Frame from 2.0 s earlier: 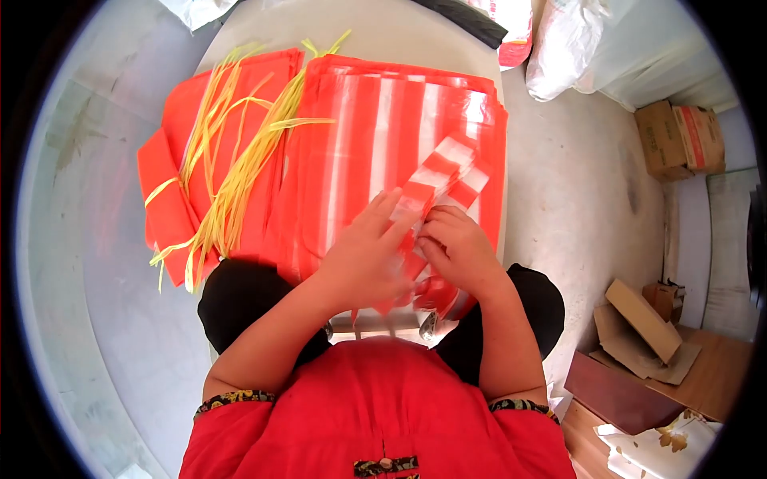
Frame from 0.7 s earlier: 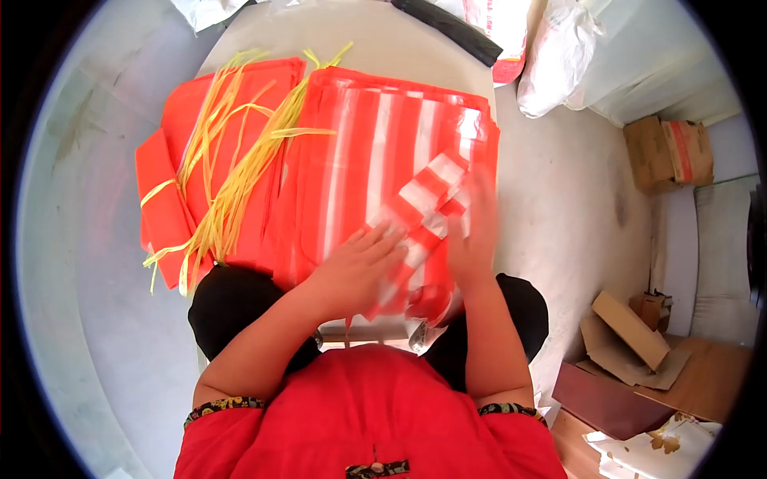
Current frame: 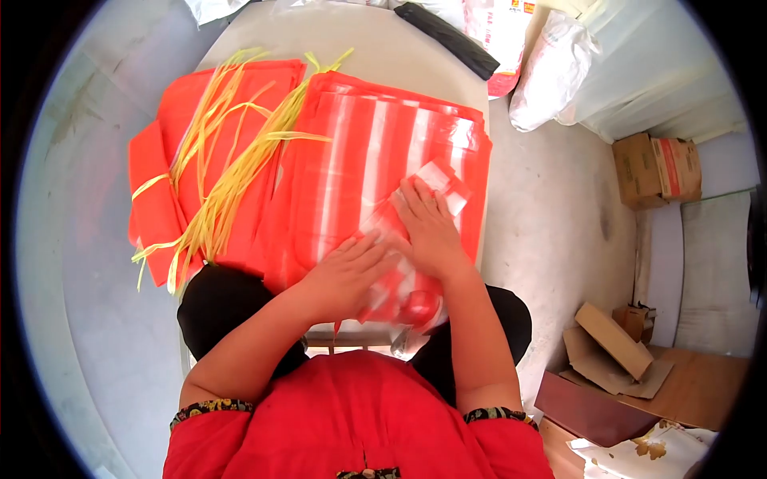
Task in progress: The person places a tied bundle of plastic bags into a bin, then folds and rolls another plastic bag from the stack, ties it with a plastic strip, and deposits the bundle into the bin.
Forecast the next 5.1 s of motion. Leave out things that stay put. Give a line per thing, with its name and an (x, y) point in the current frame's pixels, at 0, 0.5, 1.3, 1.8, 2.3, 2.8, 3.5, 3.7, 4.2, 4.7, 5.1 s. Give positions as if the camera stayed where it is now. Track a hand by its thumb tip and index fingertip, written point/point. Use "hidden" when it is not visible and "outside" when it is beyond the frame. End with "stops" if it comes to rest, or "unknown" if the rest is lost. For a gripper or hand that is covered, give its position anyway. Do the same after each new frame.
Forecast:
folded red-and-white striped bag bundle: (407, 234) (402, 240) (364, 243) (372, 241) (381, 240) (399, 243) (399, 254) (418, 258) (445, 250) stops
yellow plastic tying strip: hidden hidden hidden hidden hidden hidden (343, 205) (371, 225) (396, 221) (483, 252) (428, 216)
left hand: (375, 293)/(395, 256) (378, 280)/(388, 238) (355, 324)/(348, 327) (243, 203)/(229, 182) (198, 223)/(197, 222) (202, 219)/(200, 217) (369, 274)/(373, 270) (388, 257)/(397, 252) (432, 257)/(429, 226) (424, 256)/(420, 236) (419, 257)/(417, 239)
right hand: (388, 236)/(399, 194) (430, 230)/(449, 196) (371, 253)/(413, 201) (361, 260)/(407, 202) (376, 257)/(419, 203) (401, 248)/(414, 216) (409, 258)/(401, 244) (426, 261)/(423, 244) (469, 254)/(469, 240) (503, 258)/(495, 265) (458, 232)/(440, 229)

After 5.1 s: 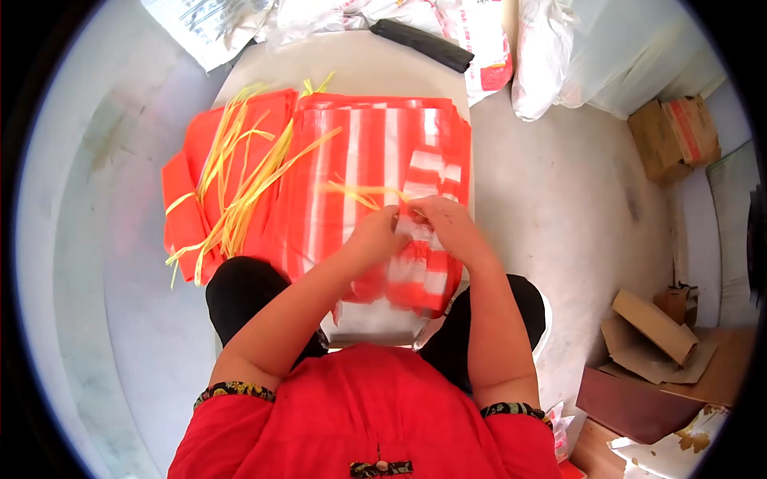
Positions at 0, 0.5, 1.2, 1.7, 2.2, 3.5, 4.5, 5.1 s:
yellow plastic tying strip: (400, 196) (399, 205) (435, 214) (427, 203) (423, 216) (421, 228) (413, 231) (417, 224)
left hand: (401, 236)/(400, 222) (373, 222)/(370, 216) (432, 222)/(440, 209) (413, 213)/(413, 206) (417, 217)/(415, 213) (408, 228)/(386, 229) (408, 223)/(396, 227) (414, 210)/(421, 198)
right hand: (422, 203)/(412, 206) (415, 221)/(411, 210) (411, 220)/(411, 215) (426, 211)/(424, 208) (437, 217)/(430, 211) (440, 226)/(446, 227) (418, 224)/(413, 220) (419, 223)/(418, 222)

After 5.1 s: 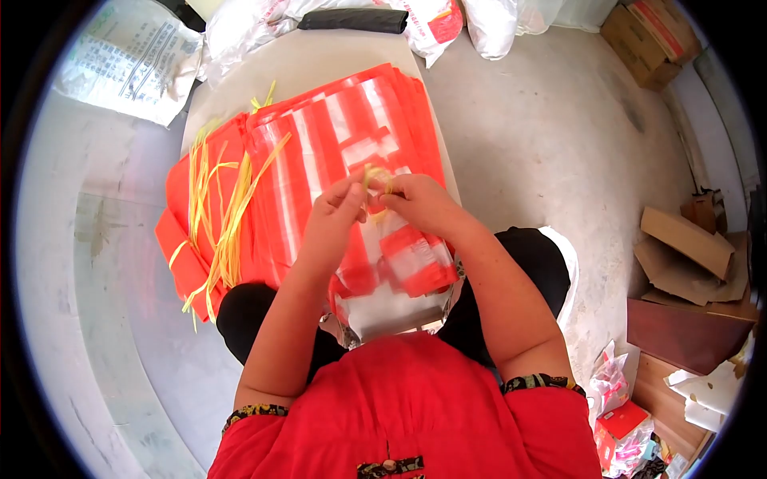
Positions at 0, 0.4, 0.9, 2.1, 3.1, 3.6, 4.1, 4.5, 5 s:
folded red-and-white striped bag bundle: (393, 212) (392, 211) (397, 212) (397, 212) (398, 211) (399, 211) (387, 221) (386, 236) (398, 223)
yellow plastic tying strip: (380, 204) (383, 201) (385, 189) (386, 201) (392, 207) (396, 207) (375, 211) (379, 225) (392, 210)
left hand: (366, 191)/(373, 176) (351, 190)/(325, 157) (384, 200)/(380, 195) (382, 204)/(382, 203) (371, 203)/(368, 200) (383, 225)/(379, 217) (355, 217)/(389, 213) (366, 240)/(387, 230) (408, 271)/(415, 257)
right hand: (385, 201)/(385, 200) (389, 196)/(388, 196) (393, 193)/(394, 186) (394, 200)/(385, 186) (415, 206)/(411, 205) (430, 197)/(426, 177) (413, 208)/(397, 194) (398, 220)/(394, 186) (403, 208)/(402, 170)

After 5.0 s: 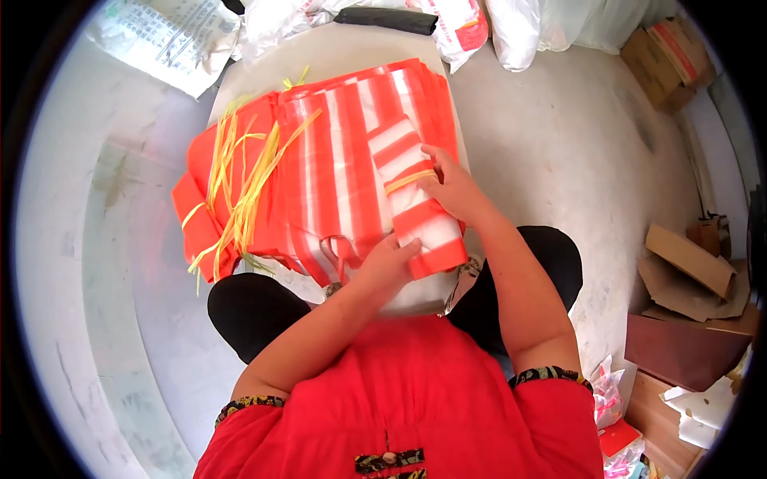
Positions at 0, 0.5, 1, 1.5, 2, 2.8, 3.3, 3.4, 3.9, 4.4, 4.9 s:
folded red-and-white striped bag bundle: (415, 194) (436, 187) (643, 250) (533, 297) (514, 291) (522, 288) hidden hidden hidden hidden hidden
yellow plastic tying strip: (410, 181) (428, 175) (648, 230) (534, 286) (512, 289) (521, 293) hidden hidden hidden hidden hidden
red-and-white striped plastic bag with handles: (366, 150) (366, 150) (366, 150) (366, 150) (366, 150) (366, 150) (366, 150) (366, 150) (366, 150) (379, 158) (377, 156)
left hand: (420, 238)/(428, 228) (427, 276)/(432, 269) (359, 299)/(365, 299) (369, 306)/(368, 305) (376, 312)/(369, 307) (373, 312)/(369, 309) (377, 309)/(375, 307) (377, 309)/(375, 308) (373, 277)/(382, 268) (358, 278)/(370, 265) (326, 235)/(344, 232)
right hand: (420, 180)/(422, 148) (445, 193)/(436, 163) (644, 270)/(661, 231) (534, 305)/(543, 286) (511, 306)/(519, 288) (499, 309)/(504, 297) (510, 308)/(514, 296) (529, 299)/(529, 288) (480, 246)/(480, 238) (377, 245)/(378, 239) (368, 255)/(354, 236)

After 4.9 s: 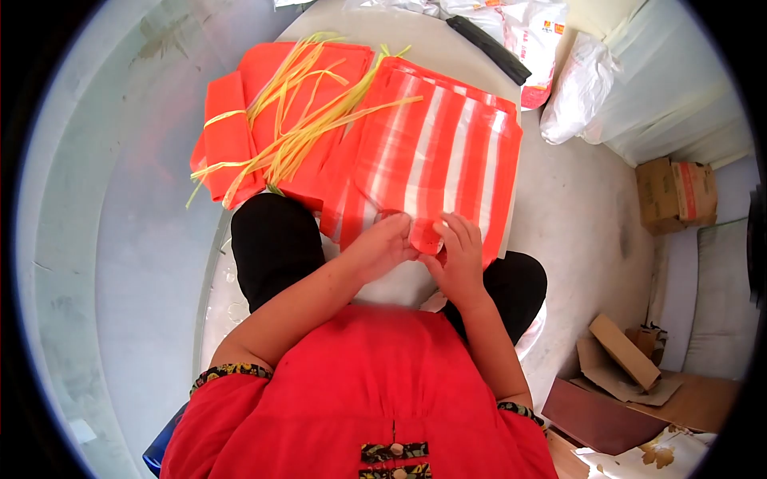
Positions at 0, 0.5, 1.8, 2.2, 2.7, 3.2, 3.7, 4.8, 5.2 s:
left hand: (405, 214)/(424, 219) (361, 194)/(377, 191) (353, 226)/(342, 188) (344, 232)/(340, 197) (351, 185)/(360, 195) (379, 192)/(362, 188) (416, 223)/(424, 216) (416, 223)/(430, 215) (418, 212)/(423, 212)
right hand: (432, 249)/(436, 228) (437, 219)/(436, 206) (412, 237)/(411, 216) (361, 250)/(350, 239) (381, 237)/(381, 222) (434, 216)/(437, 218) (434, 219)/(438, 226) (504, 221)/(503, 209) (508, 224)/(508, 211)

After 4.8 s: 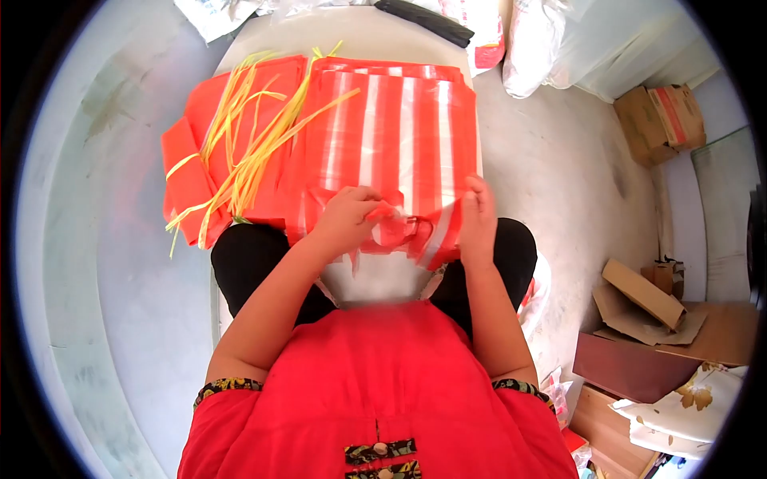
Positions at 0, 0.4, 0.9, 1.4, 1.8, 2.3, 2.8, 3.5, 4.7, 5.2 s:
left hand: (376, 217)/(388, 206) (375, 206)/(382, 205) (372, 203)/(383, 204) (371, 224)/(390, 212) (367, 232)/(391, 217) (365, 237)/(387, 222) (369, 240)/(389, 217) (375, 225)/(386, 213) (372, 212)/(379, 197) (369, 210)/(382, 190)
right hand: (468, 193)/(464, 180) (475, 194)/(474, 181) (469, 185)/(472, 171) (459, 258)/(473, 227) (420, 205)/(415, 189) (399, 204)/(394, 183) (390, 206)/(384, 179) (395, 208)/(391, 194) (402, 222)/(395, 202) (408, 215)/(402, 194)

